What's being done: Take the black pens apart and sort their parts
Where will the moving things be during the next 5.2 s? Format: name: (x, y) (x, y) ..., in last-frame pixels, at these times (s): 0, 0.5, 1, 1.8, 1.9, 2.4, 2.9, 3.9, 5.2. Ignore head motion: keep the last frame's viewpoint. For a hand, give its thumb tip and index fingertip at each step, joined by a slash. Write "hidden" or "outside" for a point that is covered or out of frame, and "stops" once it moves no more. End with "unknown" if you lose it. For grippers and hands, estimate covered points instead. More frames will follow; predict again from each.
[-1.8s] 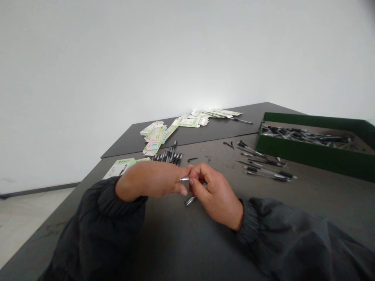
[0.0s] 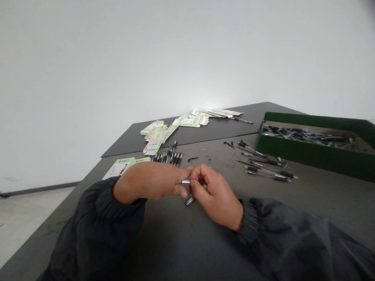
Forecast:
left hand: (185, 194)/(189, 187) (187, 195)/(192, 198) (184, 193)/(185, 185) (180, 193)/(190, 180) (181, 193)/(191, 180) (188, 192)/(192, 181) (186, 190)/(191, 186) (184, 185)/(182, 191) (181, 188)/(186, 191)
right hand: (194, 182)/(194, 185) (186, 181)/(189, 186) (193, 182)/(193, 172) (203, 184)/(189, 164) (203, 185)/(189, 160) (201, 185)/(188, 161) (197, 192)/(187, 160) (193, 201)/(183, 163) (197, 193)/(186, 164)

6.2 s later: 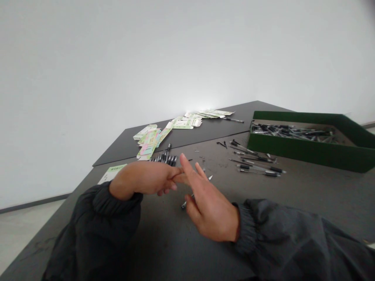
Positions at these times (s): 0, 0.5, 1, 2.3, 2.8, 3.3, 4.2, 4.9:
left hand: (173, 190)/(176, 193) (178, 192)/(183, 190) (178, 190)/(181, 192) (176, 190)/(182, 188) (176, 190)/(177, 192) (173, 191)/(175, 194) (174, 191)/(177, 192) (171, 190)/(170, 195)
right hand: (189, 200)/(179, 161) (192, 189)/(183, 156) (193, 188)/(178, 166) (190, 196)/(180, 156) (189, 197)/(176, 159) (190, 199)/(175, 161) (186, 194)/(172, 167) (188, 200)/(169, 167)

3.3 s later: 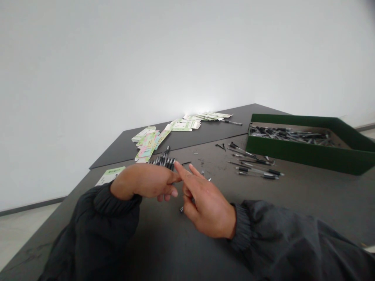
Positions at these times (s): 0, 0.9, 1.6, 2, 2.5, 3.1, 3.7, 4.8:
left hand: (173, 193)/(175, 196) (174, 194)/(177, 194) (171, 192)/(170, 197) (176, 192)/(178, 197) (175, 192)/(173, 200) (175, 192)/(171, 199) (177, 190)/(185, 173) (179, 196)/(184, 185)
right hand: (190, 201)/(175, 162) (186, 196)/(172, 169) (187, 202)/(169, 169) (190, 193)/(176, 165) (189, 197)/(172, 178) (189, 206)/(170, 172) (179, 181)/(171, 188) (180, 178)/(179, 191)

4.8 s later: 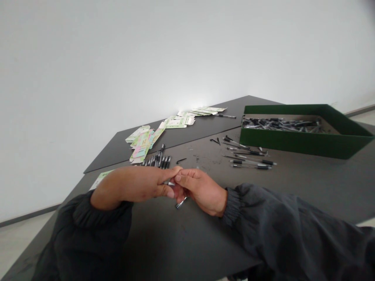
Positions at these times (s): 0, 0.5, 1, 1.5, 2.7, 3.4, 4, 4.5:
left hand: (174, 194)/(180, 183) (174, 192)/(178, 183) (173, 193)/(179, 178) (172, 195)/(177, 180) (171, 195)/(178, 183) (171, 196)/(174, 194) (172, 197)/(176, 194) (172, 198)/(177, 195)
right hand: (174, 176)/(175, 189) (172, 182)/(170, 188) (171, 182)/(171, 190) (171, 182)/(171, 190) (171, 183)/(173, 191) (169, 190)/(177, 187) stops

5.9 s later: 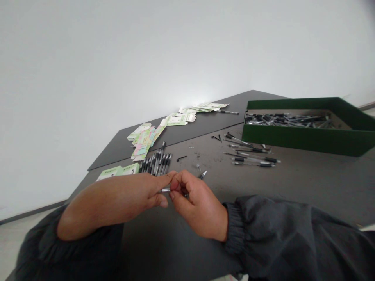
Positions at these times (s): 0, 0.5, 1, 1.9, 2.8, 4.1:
black pen with silver tip: (165, 190) (165, 190) (166, 191) (166, 192) (167, 193) (172, 188)
left hand: (166, 201)/(174, 190) (162, 199)/(168, 194) (159, 200)/(169, 196) (161, 201)/(168, 197) (158, 202)/(168, 199) (183, 200)/(188, 176)
right hand: (175, 195)/(173, 193) (175, 193)/(173, 193) (177, 193)/(174, 194) (176, 194)/(174, 195) (177, 195)/(175, 194) (173, 184)/(167, 192)

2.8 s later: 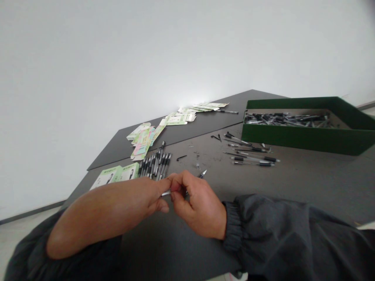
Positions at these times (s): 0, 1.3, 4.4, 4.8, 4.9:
left hand: (157, 204)/(168, 200) (182, 201)/(188, 177) (171, 203)/(180, 183) (166, 196)/(183, 184) (163, 196)/(181, 184)
right hand: (176, 196)/(174, 195) (172, 186)/(166, 193) unknown

